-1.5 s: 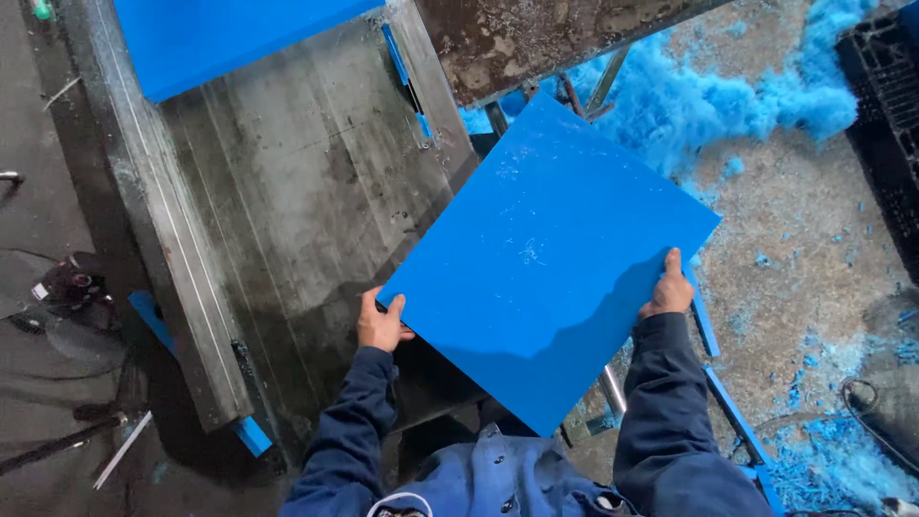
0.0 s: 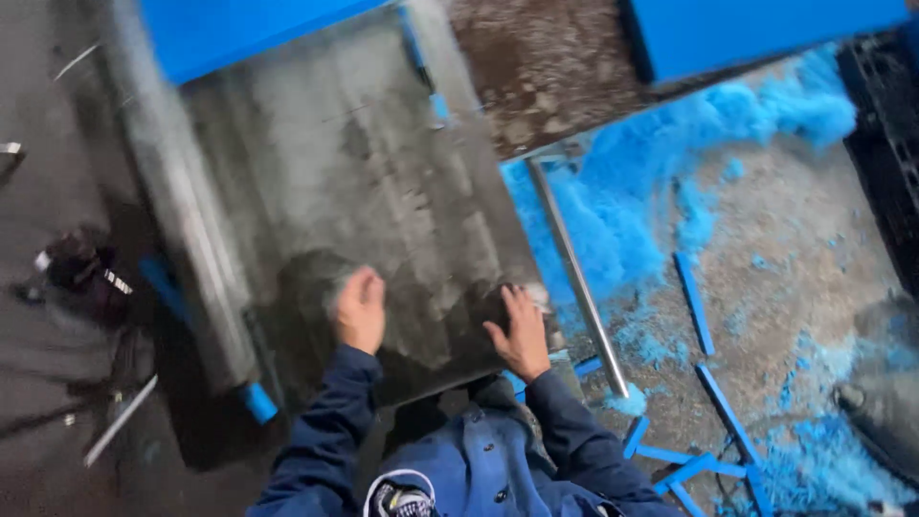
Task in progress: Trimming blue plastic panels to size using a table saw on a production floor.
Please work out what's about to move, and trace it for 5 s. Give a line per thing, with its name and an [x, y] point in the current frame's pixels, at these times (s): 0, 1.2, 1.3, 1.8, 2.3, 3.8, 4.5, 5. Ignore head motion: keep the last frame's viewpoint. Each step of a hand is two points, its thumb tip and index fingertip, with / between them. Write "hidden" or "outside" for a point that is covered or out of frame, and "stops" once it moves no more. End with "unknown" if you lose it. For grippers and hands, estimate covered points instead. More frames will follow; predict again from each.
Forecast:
blue plastic panel: [251, 29] [251, 29] [251, 29] [251, 29] [251, 29] [251, 29] [399, 85] [380, 102]
left hand: [379, 282]/[371, 271] [211, 307]/[156, 287] [209, 308]/[156, 287] [213, 305]/[158, 285] [210, 304]/[154, 285] [210, 286]/[163, 269] [208, 276]/[166, 259] [238, 199]/[207, 169]
right hand: [488, 321]/[508, 285] [439, 343]/[457, 295] [442, 341]/[458, 294] [434, 346]/[455, 293] [434, 342]/[454, 289] [295, 176]/[296, 133] [251, 68]/[256, 43] [249, 89]/[255, 53]

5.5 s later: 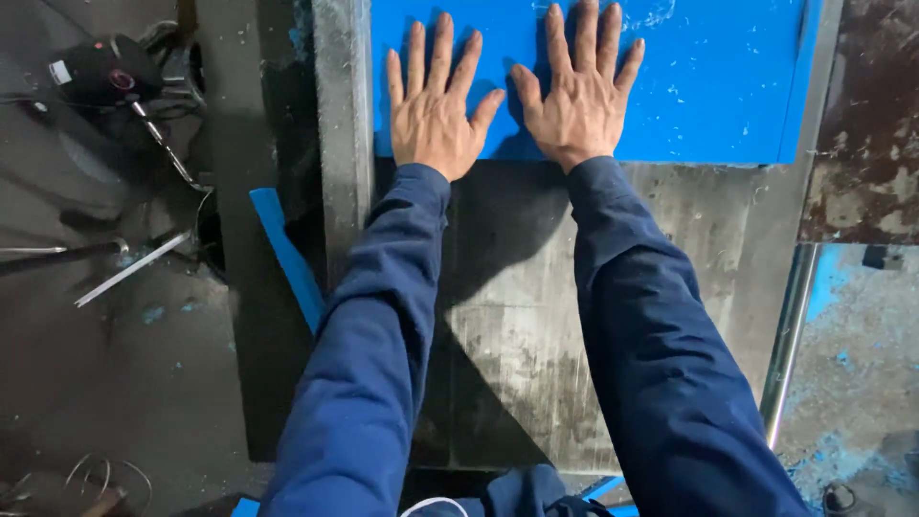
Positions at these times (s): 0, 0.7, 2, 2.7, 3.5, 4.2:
blue plastic panel: [586, 75] [589, 180] [572, 360] [573, 326] [701, 395] outside
thin blue offcut strip: [801, 79] [801, 79] [808, 240] [859, 439] hidden hidden
left hand: [498, 94]/[475, 33] [491, 226]/[471, 172] [487, 469]/[473, 427] [437, 423]/[377, 406] [527, 456]/[497, 443] outside/[896, 292]
right hand: [514, 73]/[558, 10] [508, 203]/[552, 143] [712, 362]/[768, 353] [815, 473]/[833, 472] [855, 467]/[850, 458] outside

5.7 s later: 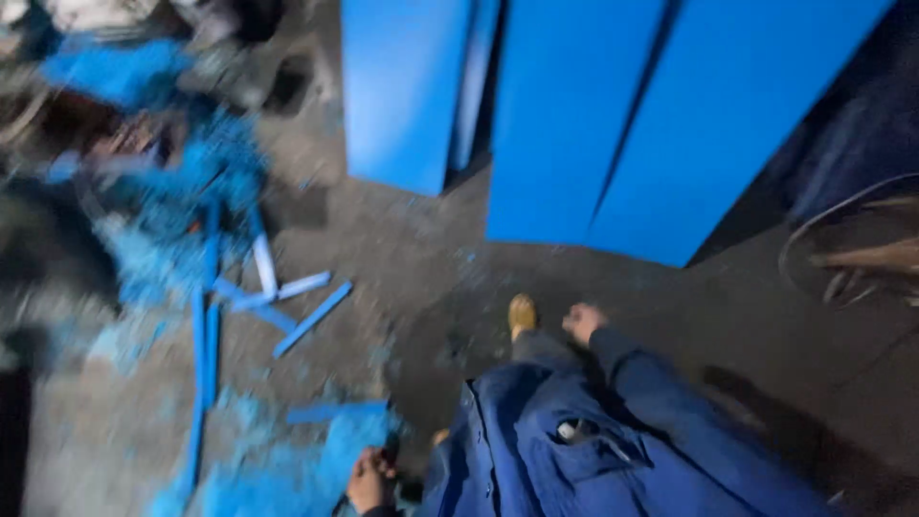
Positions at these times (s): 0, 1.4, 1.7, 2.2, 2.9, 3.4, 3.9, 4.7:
long blue plastic panel: [732, 115] [793, 9] outside outside [722, 44] [559, 218] [549, 283] [454, 341]
left hand: [367, 447]/[379, 444] outside outside outside [563, 28]/[571, 44] [386, 162]/[385, 167] [378, 232]/[362, 247] [243, 454]/[240, 462]
right hand: [566, 322]/[576, 311] [891, 207]/[876, 210] [913, 181]/[897, 183] outside [825, 118]/[811, 113] [666, 232]/[658, 236] [653, 285]/[641, 299] [594, 261]/[584, 269]

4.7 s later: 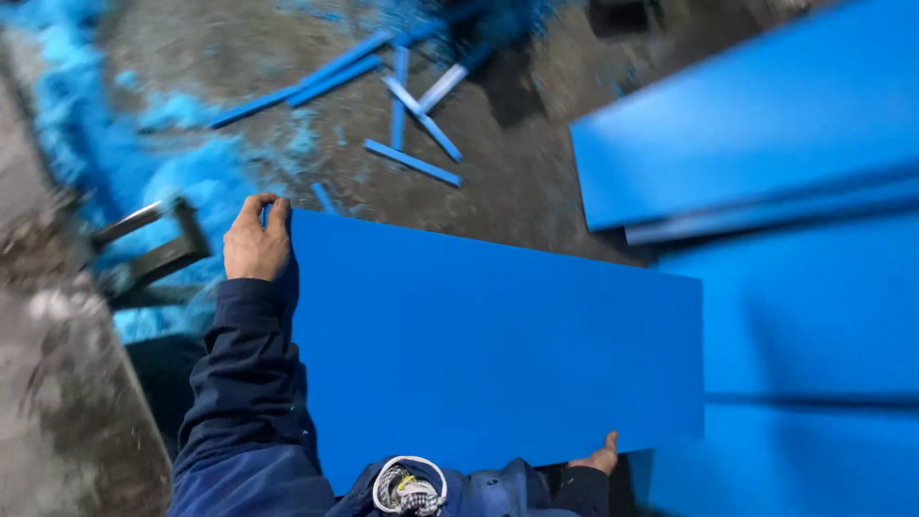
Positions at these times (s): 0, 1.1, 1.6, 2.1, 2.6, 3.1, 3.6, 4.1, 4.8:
long blue plastic panel: [488, 352] outside outside outside outside outside stops
left hand: [283, 201]/[273, 200] outside outside outside outside outside outside outside outside
right hand: [615, 430]/[599, 418] [189, 76]/[194, 96] [68, 102]/[95, 118] outside/[17, 27] outside [40, 258]/outside [85, 338]/[30, 307] [99, 333]/[49, 300] [112, 327]/[58, 296]

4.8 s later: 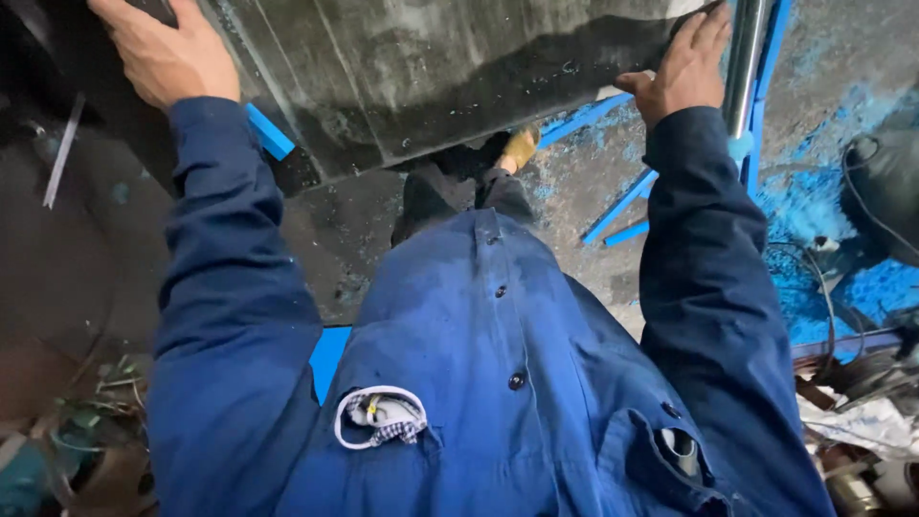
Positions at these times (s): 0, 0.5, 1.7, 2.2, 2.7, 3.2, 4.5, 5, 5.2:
left hand: outside outside outside outside outside/[103, 2] outside outside/[103, 0] stops
right hand: [619, 83]/[702, 17] [615, 74]/[707, 2] [612, 69]/outside [614, 76]/outside [620, 82]/[711, 8] [616, 81]/[698, 23] [616, 78]/[686, 32] stops

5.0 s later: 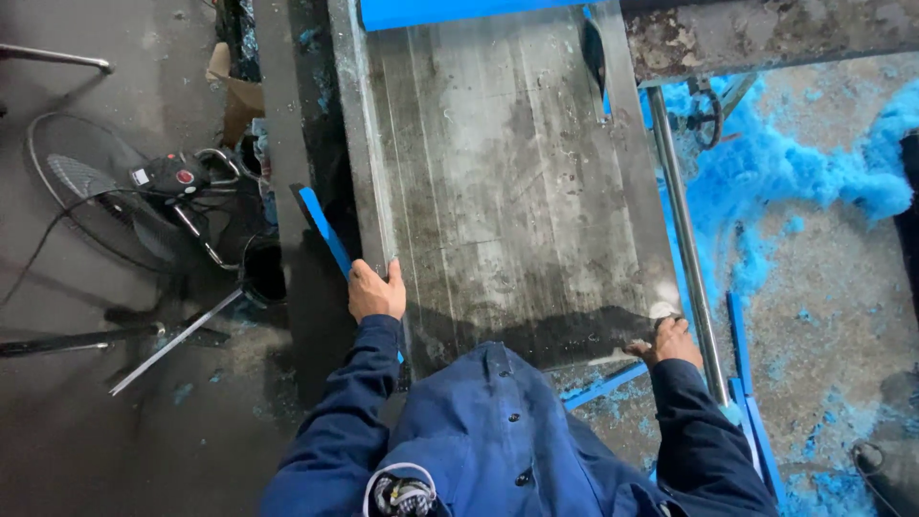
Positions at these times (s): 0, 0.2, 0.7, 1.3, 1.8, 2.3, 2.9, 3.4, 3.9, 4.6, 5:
left hand: [396, 263]/[367, 272] [396, 262]/[367, 271] [394, 261]/[365, 271] [394, 260]/[362, 265] [395, 262]/[358, 253] stops
right hand: [627, 353]/[667, 328] [627, 352]/[666, 327] [614, 290]/[635, 264] [558, 261]/[568, 213] [560, 261]/[569, 214] [552, 255]/[557, 207] [548, 246]/[556, 205] stops

